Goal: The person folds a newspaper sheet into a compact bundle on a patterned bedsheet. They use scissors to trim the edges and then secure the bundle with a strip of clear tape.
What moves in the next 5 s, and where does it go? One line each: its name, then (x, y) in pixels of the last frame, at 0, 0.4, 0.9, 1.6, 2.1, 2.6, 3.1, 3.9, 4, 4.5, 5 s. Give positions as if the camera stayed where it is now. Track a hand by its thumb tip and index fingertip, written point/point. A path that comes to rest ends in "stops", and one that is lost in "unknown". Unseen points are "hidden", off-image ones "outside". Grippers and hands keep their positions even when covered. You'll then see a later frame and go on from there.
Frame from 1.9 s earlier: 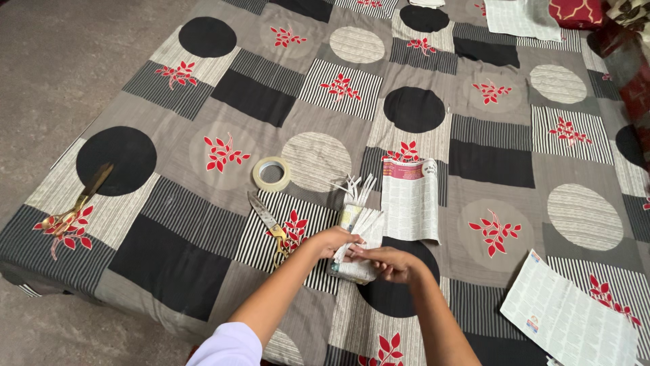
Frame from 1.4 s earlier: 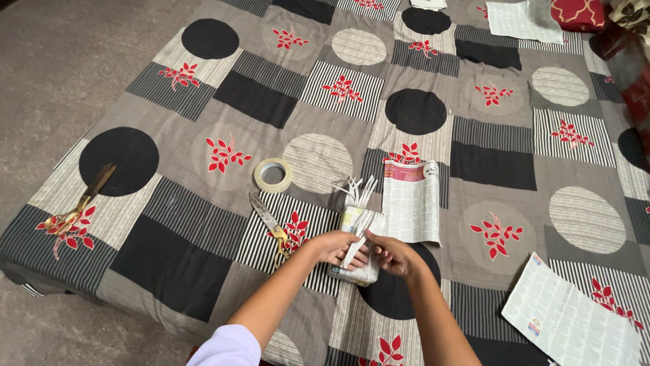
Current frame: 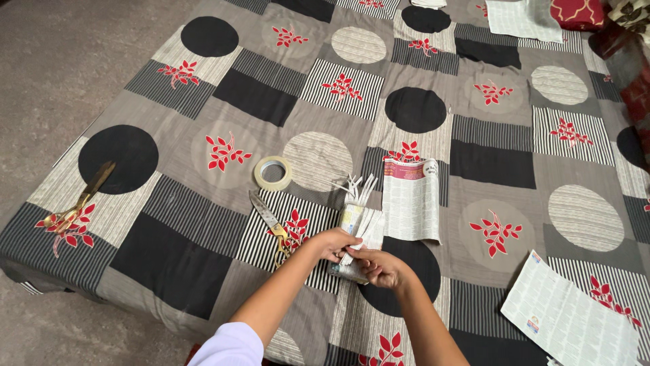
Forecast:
left hand: (361, 241)/(361, 249) (361, 245)/(359, 252) (358, 247)/(358, 253) (349, 250)/(348, 256) (343, 247)/(342, 255) (349, 240)/(349, 247) stops
right hand: (355, 249)/(357, 256) (351, 252)/(360, 260) (350, 255)/(356, 263) (356, 256)/(351, 267) (361, 247)/(355, 254) (367, 239)/(361, 243) (361, 234)/(367, 244) (350, 234)/(360, 253) stops

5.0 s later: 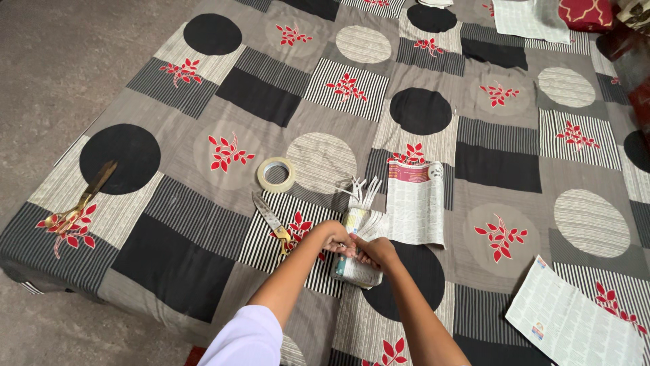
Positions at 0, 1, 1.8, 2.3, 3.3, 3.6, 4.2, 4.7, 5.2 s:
left hand: (353, 247)/(352, 252) (352, 241)/(338, 250) (349, 248)/(337, 251) (347, 251)/(335, 252) (349, 251)/(336, 253) (348, 250)/(336, 251) (348, 250)/(336, 249) (322, 234)/(315, 240) (281, 231)/(279, 229)
right hand: (352, 235)/(363, 258) (351, 237)/(362, 262) (350, 236)/(360, 260) (353, 242)/(363, 265) (353, 241)/(363, 266) (353, 241)/(363, 265) (351, 242)/(361, 265) (326, 243)/(335, 262) (297, 241)/(297, 234)

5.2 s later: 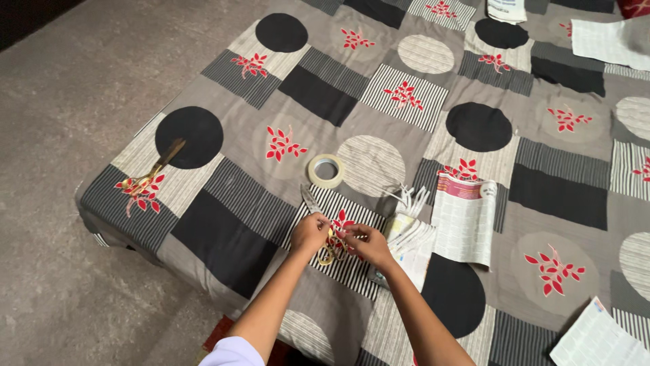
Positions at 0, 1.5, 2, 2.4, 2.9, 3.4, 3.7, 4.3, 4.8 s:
left hand: (328, 225)/(326, 223) (310, 185)/(302, 175) (308, 185)/(304, 178) (305, 181)/(304, 178) (302, 176)/(302, 175) (295, 188)/(292, 190) (290, 189)/(288, 191) stops
right hand: (345, 236)/(344, 230) (315, 188)/(321, 169) (313, 185)/(315, 169) (310, 180)/(314, 169) (318, 177)/(319, 174) (330, 184)/(327, 184) (328, 179)/(328, 181) (318, 180)/(321, 182) (327, 180)/(329, 183)

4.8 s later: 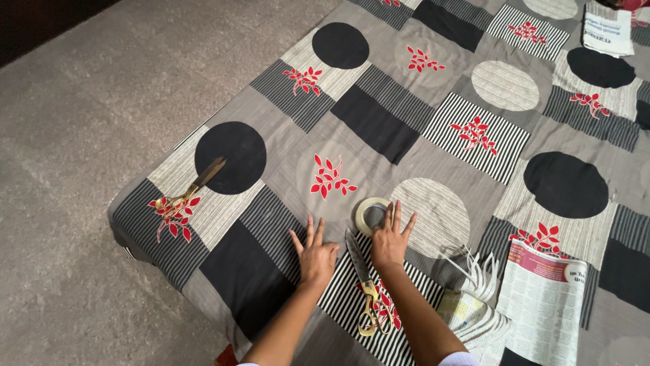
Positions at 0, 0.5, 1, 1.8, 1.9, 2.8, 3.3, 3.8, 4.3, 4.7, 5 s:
gold-handled scissors with silver blades: (368, 287) (368, 287) (368, 287) (365, 284) (365, 285) (372, 303) (367, 295) (365, 288) stops
left hand: (338, 249)/(335, 249) (329, 254)/(328, 253) (329, 256)/(326, 254) (337, 266)/(325, 230) (339, 267)/(326, 232) (333, 264)/(318, 236) (332, 263)/(326, 257) (329, 257)/(323, 251) (354, 264)/(345, 254) (366, 273)/(360, 265) (368, 274)/(361, 263)
right hand: (384, 241)/(385, 244) (386, 235)/(389, 238) (371, 249)/(367, 221) (365, 301)/(372, 272) (364, 307)/(370, 278) (363, 325)/(372, 338) (363, 309)/(365, 308) (367, 324)/(377, 308) (358, 293)/(365, 270) (369, 288)/(372, 276) (375, 284)/(375, 278)

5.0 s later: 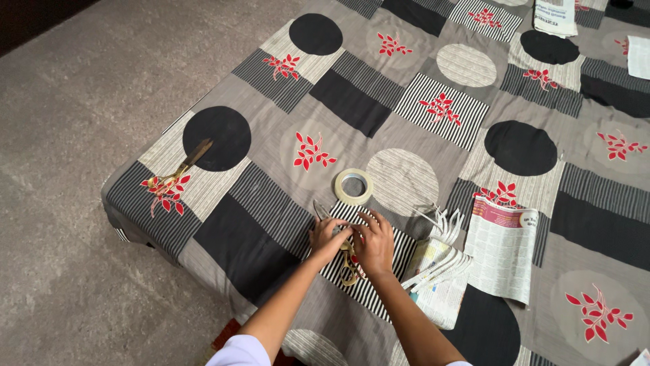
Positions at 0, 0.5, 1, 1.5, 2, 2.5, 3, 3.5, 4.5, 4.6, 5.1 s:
bunch of white paper strips: (440, 269) (440, 269) (440, 269) (440, 269) (440, 269) (440, 269) (446, 265) (447, 265) (448, 260) (450, 260) (450, 265)
left hand: (351, 231)/(345, 223) (342, 217)/(339, 212) (359, 230)/(355, 221) (383, 244)/(382, 235) (407, 257)/(406, 248) (422, 262)/(421, 251) (429, 257)/(427, 245) (437, 265)/(427, 243) (443, 278)/(432, 235) (441, 278)/(431, 237) (444, 267)/(433, 253)
right hand: (355, 232)/(355, 227) (360, 228)/(362, 226) (374, 227)/(380, 220) (400, 234)/(408, 230) (423, 246)/(430, 241) (449, 260)/(454, 250) (479, 271)/(476, 258) (479, 270)/(476, 262) (486, 272)/(500, 267) (492, 274)/(500, 267) (489, 267)/(497, 258)

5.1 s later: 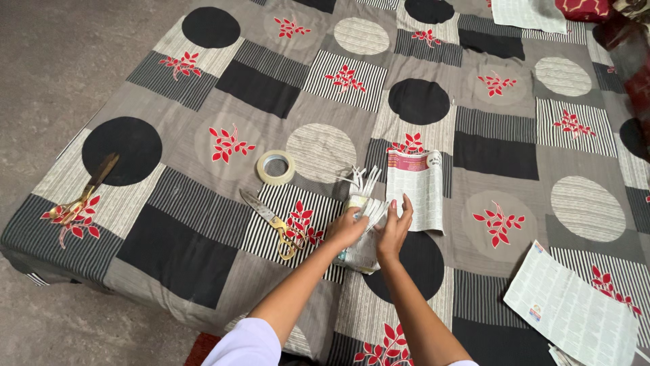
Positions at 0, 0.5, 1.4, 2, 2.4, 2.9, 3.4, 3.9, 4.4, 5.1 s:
left hand: (366, 218)/(357, 210) (371, 210)/(370, 216) (374, 230)/(373, 233) (374, 231)/(372, 231) (374, 231)/(370, 237) (362, 229)/(366, 237) (361, 226)/(365, 235) (360, 227)/(363, 234) (359, 228)/(364, 236) (366, 229)/(364, 238)
right hand: (395, 205)/(404, 198) (384, 211)/(399, 199) (384, 220)/(395, 206) (385, 222)/(397, 207) (393, 220)/(408, 208) (395, 222)/(412, 210) (390, 222)/(407, 211) (371, 228)/(381, 206) (365, 235)/(370, 203) (367, 238)/(372, 205)

